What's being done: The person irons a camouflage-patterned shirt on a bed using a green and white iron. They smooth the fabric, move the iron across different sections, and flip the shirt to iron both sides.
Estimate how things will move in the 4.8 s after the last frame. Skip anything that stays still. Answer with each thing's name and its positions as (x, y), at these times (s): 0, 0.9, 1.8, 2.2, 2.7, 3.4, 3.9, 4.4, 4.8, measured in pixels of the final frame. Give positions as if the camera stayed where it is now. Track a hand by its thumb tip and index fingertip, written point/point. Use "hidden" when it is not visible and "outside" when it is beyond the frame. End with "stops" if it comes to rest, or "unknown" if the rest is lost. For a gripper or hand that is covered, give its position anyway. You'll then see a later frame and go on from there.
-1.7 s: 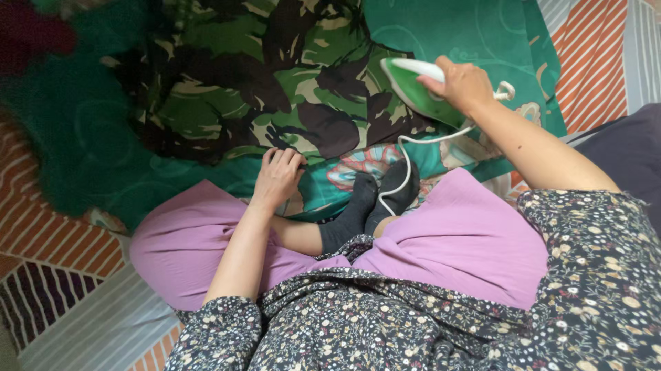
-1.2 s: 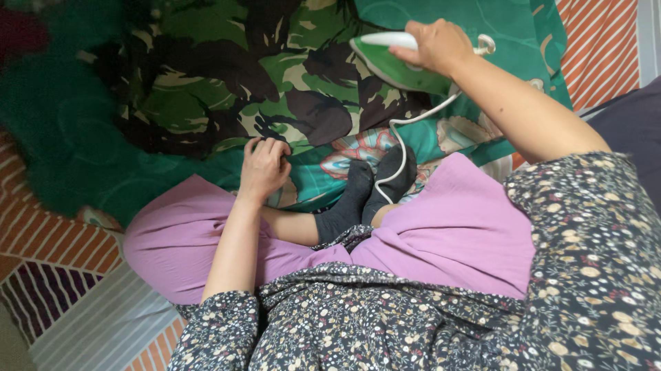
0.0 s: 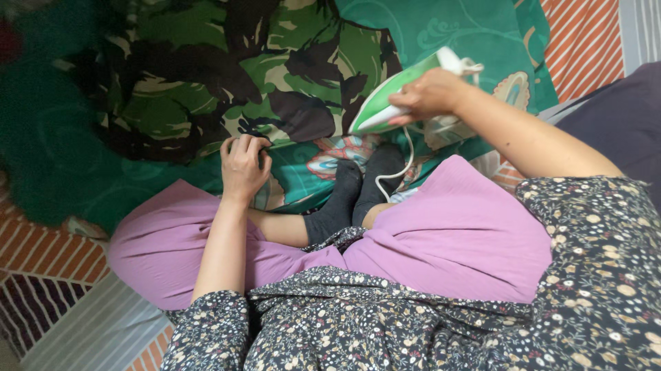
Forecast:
green and white iron: (405, 95) (370, 110) (515, 79) (574, 6) (535, 10) stops
camouflage shirt: (240, 76) (240, 76) (240, 76) (240, 76) (240, 76) (231, 61) (264, 104) (259, 91) (267, 92)
left hand: (264, 151)/(266, 143) (273, 160)/(275, 152) (282, 160)/(283, 150) (301, 158)/(303, 151) (354, 135)/(361, 132) (361, 132)/(362, 147) (315, 250)/(292, 250) (188, 198)/(205, 182) (209, 193)/(222, 184)
right hand: (393, 125)/(406, 102) (355, 135)/(366, 113) (501, 51)/(526, 56) (539, 37)/(552, 34) (531, 46)/(567, 37) (397, 66)/(386, 72) (349, 26)/(346, 31) (421, 68)/(425, 46) (406, 55)/(399, 37)

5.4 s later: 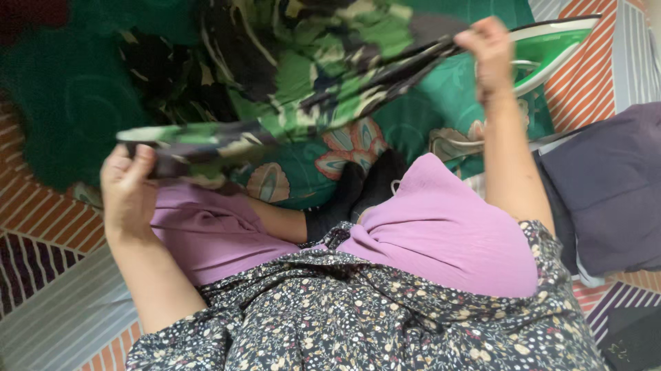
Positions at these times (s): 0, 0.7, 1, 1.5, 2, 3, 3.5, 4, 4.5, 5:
camouflage shirt: (299, 77) (281, 84) (282, 103) (286, 108) outside (289, 58) (291, 60) (290, 52) (288, 55) (284, 55)
left hand: (145, 148)/(152, 137) (62, 99)/(87, 98) (90, 118)/(117, 112) (107, 24)/(115, 31) (64, 50)/(70, 64) (251, 130)/(259, 118) (251, 141)/(257, 127) (248, 135)/(262, 122) stops
right hand: (460, 38)/(472, 35) (485, 52)/(501, 11) (506, 86)/(506, 54) outside outside (440, 114)/(445, 103) (434, 102)/(436, 101) (413, 46)/(416, 34) (411, 44)/(423, 45) (348, 90)/(350, 63)

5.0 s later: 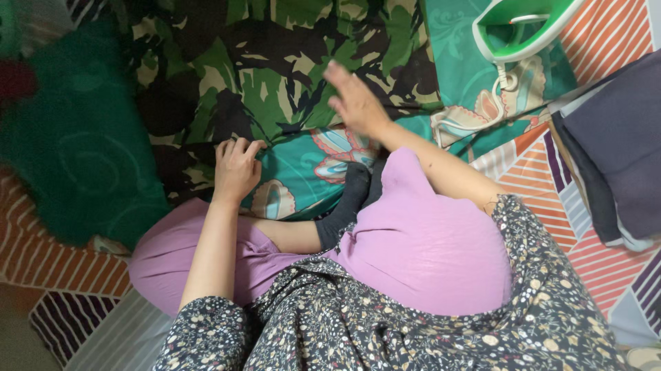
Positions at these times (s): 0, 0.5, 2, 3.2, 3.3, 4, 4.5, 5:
green and white iron: (525, 26) (525, 26) (373, 101) (274, 136) (293, 133) (382, 118) (265, 143) (258, 91)
left hand: (253, 161)/(263, 145) (255, 162)/(263, 144) (262, 159)/(263, 145) (256, 167)/(255, 164) (255, 167)/(256, 162) (250, 173)/(255, 171) (208, 173)/(203, 163) (156, 153)/(148, 144)
right hand: (344, 95)/(340, 68) (379, 99)/(392, 67) (363, 117)/(382, 95) (281, 134)/(288, 111) (302, 133)/(304, 110) (387, 108)/(403, 89) (276, 138)/(289, 118) (272, 73)/(291, 56)

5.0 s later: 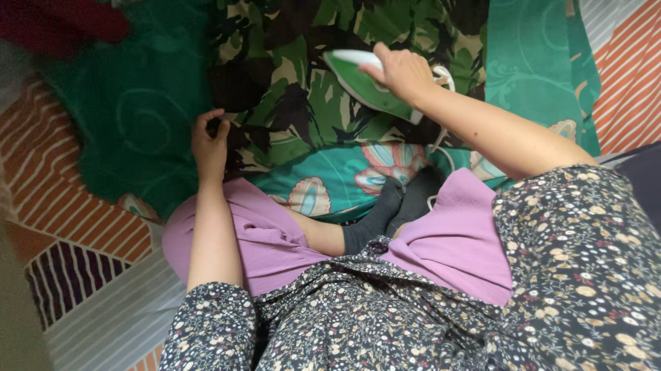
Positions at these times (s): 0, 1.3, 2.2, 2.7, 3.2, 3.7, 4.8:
green and white iron: (376, 82) (396, 74) (490, 80) (459, 119) (452, 53) (376, 77) (401, 108)
left hand: (226, 124)/(221, 114) (211, 122)/(215, 118) (277, 115)/(278, 96) (360, 108)/(349, 75) (306, 134)/(259, 99) (303, 153)/(254, 116) (306, 166)/(254, 116)
right hand: (358, 74)/(378, 63) (381, 68)/(400, 56) (487, 60)/(511, 60) (442, 126)/(458, 113) (438, 27)/(457, 21) (357, 87)/(369, 63) (386, 128)/(397, 111)

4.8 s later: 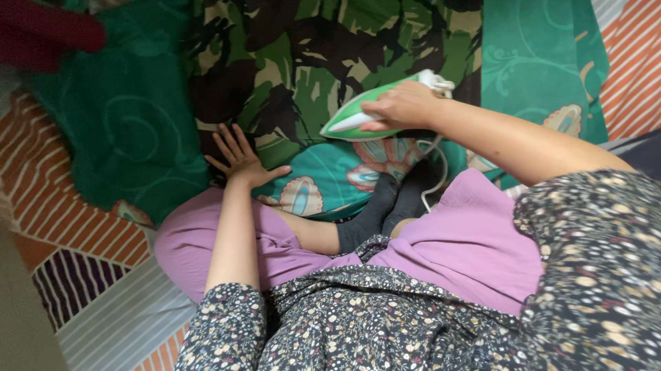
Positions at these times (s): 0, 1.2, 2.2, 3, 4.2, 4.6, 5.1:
green and white iron: (380, 109) (436, 75) (496, 79) (566, 47) (576, 38) stops
camouflage shirt: (325, 72) (325, 72) (325, 72) (325, 72) (325, 72) (325, 63) (324, 122)
left hand: (290, 172)/(232, 126) (288, 169)/(230, 125) (292, 166)/(234, 120) (290, 167)/(234, 120) (252, 161)/(249, 123) (239, 163)/(255, 150) (270, 265)/(257, 239)
right hand: (366, 131)/(376, 112) (423, 69)/(446, 56) (497, 51)/(522, 53) (577, 46)/(592, 43) (435, 136)/(422, 123) (450, 138)/(434, 129) (455, 214)/(441, 207)

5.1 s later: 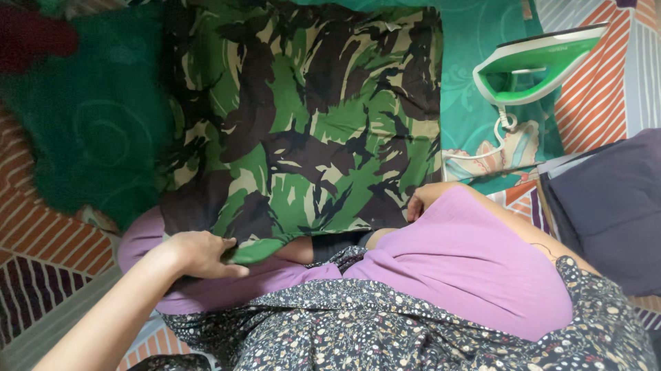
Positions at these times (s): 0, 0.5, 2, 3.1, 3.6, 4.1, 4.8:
green and white iron: (533, 68) (533, 68) (533, 68) (502, 47) (341, 133) (435, 116) (384, 67)
left hand: (241, 265)/(228, 240) (302, 129)/(298, 112) (347, 100)/(336, 68) (337, 186)/(322, 152) (288, 186)/(267, 157) (240, 153)/(211, 122) (215, 129)/(186, 102)
right hand: (423, 221)/(412, 215) (426, 57)/(425, 59) (393, 99)/(406, 64) (499, 73)/(520, 55) (337, 138)/(347, 121) (429, 107)/(451, 101) (375, 61)/(397, 52)

